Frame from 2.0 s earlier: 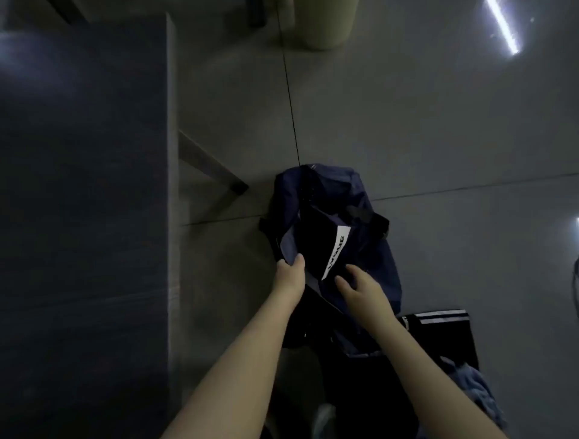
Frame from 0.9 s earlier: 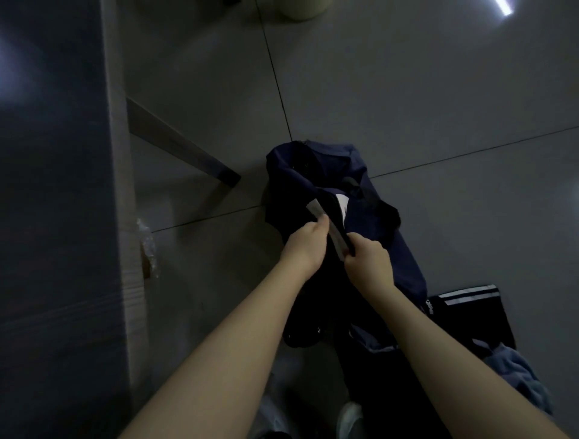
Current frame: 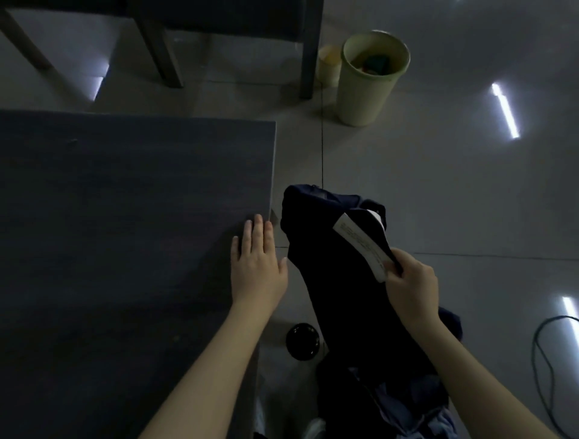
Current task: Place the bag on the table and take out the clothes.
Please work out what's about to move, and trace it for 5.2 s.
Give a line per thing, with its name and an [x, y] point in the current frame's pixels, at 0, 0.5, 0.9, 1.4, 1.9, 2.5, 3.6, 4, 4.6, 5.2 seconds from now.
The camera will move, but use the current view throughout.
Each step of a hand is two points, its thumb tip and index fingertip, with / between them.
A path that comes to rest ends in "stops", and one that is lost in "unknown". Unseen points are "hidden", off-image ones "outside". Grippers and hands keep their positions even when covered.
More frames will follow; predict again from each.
navy duffel bag with white labels: [362, 290] [380, 266] [394, 225] [246, 175] [94, 194] [97, 221] [21, 185] [8, 181] outside outside
left hand: [285, 252]/[264, 215] [217, 310]/[219, 271] [162, 350]/[169, 312] [66, 359]/[66, 319] [6, 386]/outside [9, 393]/outside [8, 393]/outside [9, 393]/outside [57, 350]/[57, 314] [265, 354]/[266, 325]
right hand: [393, 264]/[383, 264] [419, 202]/[404, 194] [384, 57]/[369, 28] outside outside outside outside outside [103, 299]/[91, 288] [320, 373]/[316, 359]

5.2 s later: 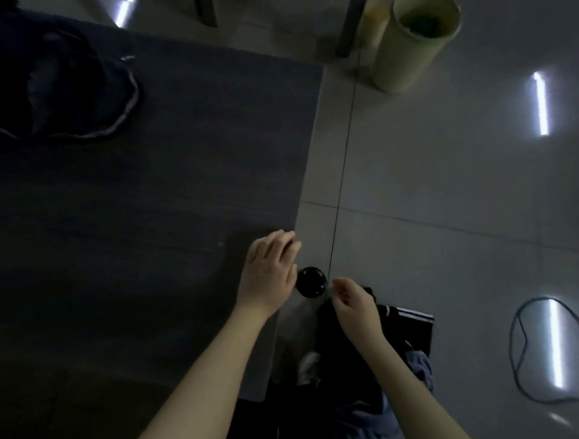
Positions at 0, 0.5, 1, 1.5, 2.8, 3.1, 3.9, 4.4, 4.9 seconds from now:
black shaker bottle: [311, 282] [311, 282] [308, 279] [322, 275] [182, 79] [138, 57] [150, 64] stops
left hand: [293, 269]/[295, 247] [290, 261]/[293, 241] [290, 261]/[294, 241] [290, 261]/[293, 240] [179, 213]/[155, 163] [178, 213]/[154, 162] [199, 210]/[198, 182] [331, 314]/[340, 305] [361, 343]/[359, 324]
right hand: [334, 294]/[332, 284] [310, 300]/[322, 278] [299, 294]/[313, 268] [309, 287]/[338, 264] [165, 96]/[191, 31] [117, 67]/[134, 6] [266, 209]/[269, 200] [372, 331]/[372, 322] [395, 381]/[409, 376]

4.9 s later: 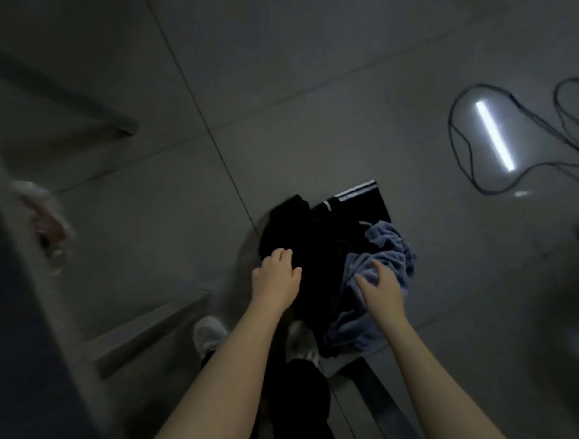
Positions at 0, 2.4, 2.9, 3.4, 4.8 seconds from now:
bundle of blue and black clothes: [344, 272] [384, 282] hidden hidden outside
black T-shirt with white-striped sleeves: [321, 267] [340, 387] hidden hidden outside
right hand: [357, 274]/[370, 258] [481, 174]/[444, 185] unknown

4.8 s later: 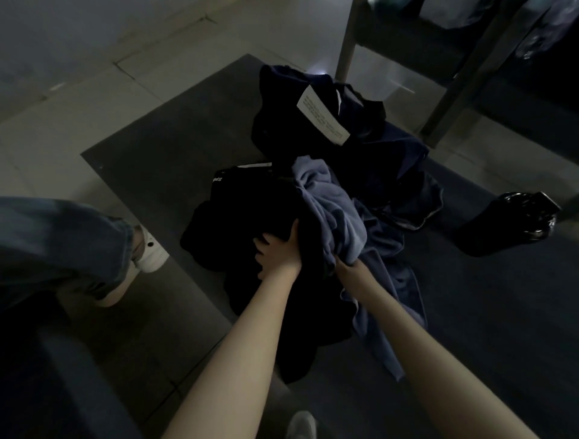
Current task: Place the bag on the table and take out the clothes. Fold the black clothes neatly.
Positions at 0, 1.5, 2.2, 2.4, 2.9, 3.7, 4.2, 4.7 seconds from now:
bundle of blue and black clothes: [312, 240] [306, 285] stops
black T-shirt with white-striped sleeves: [303, 281] [289, 326] [288, 343] [314, 335] [451, 414] [491, 419] [464, 428] [464, 432]
left hand: [290, 232]/[264, 228] [270, 312]/[267, 294] [267, 326]/[285, 313] [278, 324]/[273, 279] [391, 368]/[390, 389] [483, 432]/[454, 371] [431, 411]/[432, 405] [444, 359]/[454, 350]
right hand: [325, 257]/[327, 268] [313, 390]/[328, 355] [322, 325]/[314, 311] [361, 340]/[357, 351] outside outside outside outside

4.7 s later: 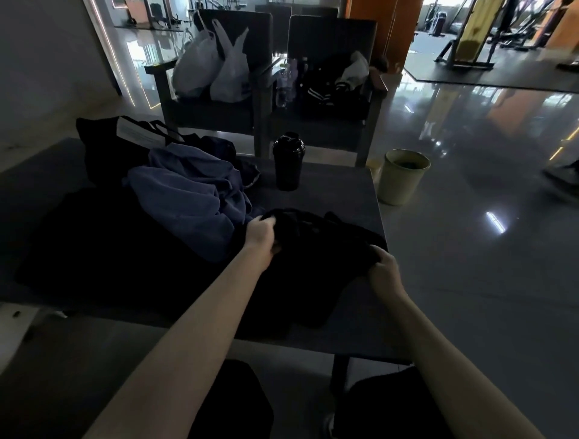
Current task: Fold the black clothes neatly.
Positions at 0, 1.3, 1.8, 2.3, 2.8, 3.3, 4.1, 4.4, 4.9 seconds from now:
black T-shirt with white-striped sleeves: [312, 258] [327, 250] [351, 255] [340, 267] [369, 249] [362, 271] [369, 260] [366, 259] [361, 244]
left hand: [275, 220]/[280, 215] [251, 219]/[262, 217] [290, 209]/[302, 211] [311, 223]/[318, 220] [335, 245]/[329, 240] [347, 231]/[341, 227] [353, 237]/[343, 231] [351, 210]/[338, 215] [330, 199]/[329, 207]
right hand: [367, 266]/[353, 254] [382, 225]/[381, 226] [296, 238]/[298, 234] [323, 233]/[325, 233] [378, 198]/[369, 200] [354, 236]/[351, 240] [383, 225]/[370, 221] [377, 214]/[379, 219] [413, 193]/[409, 184]

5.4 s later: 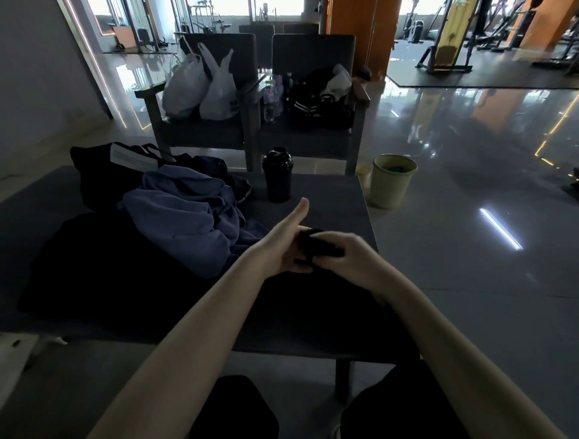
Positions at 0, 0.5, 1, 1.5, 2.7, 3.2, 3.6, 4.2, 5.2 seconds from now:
black T-shirt with white-striped sleeves: [339, 299] [318, 282] [304, 274] [303, 267] [321, 277] [306, 248] [300, 257] [304, 261] [307, 285]
left hand: [311, 206]/[326, 241] [290, 216]/[301, 216] [250, 179]/[260, 184] [218, 152]/[227, 155] [228, 185]/[227, 192] [215, 180]/[219, 176] [249, 200]/[250, 198] [272, 224]/[262, 212] [255, 293]/[231, 278]
right hand: [314, 258]/[304, 239] [305, 257]/[297, 235] [304, 243]/[313, 238] [354, 228]/[362, 240] [404, 198]/[397, 200] [372, 180]/[371, 190] [336, 210]/[339, 205] [327, 226]/[338, 214] [373, 289]/[390, 278]

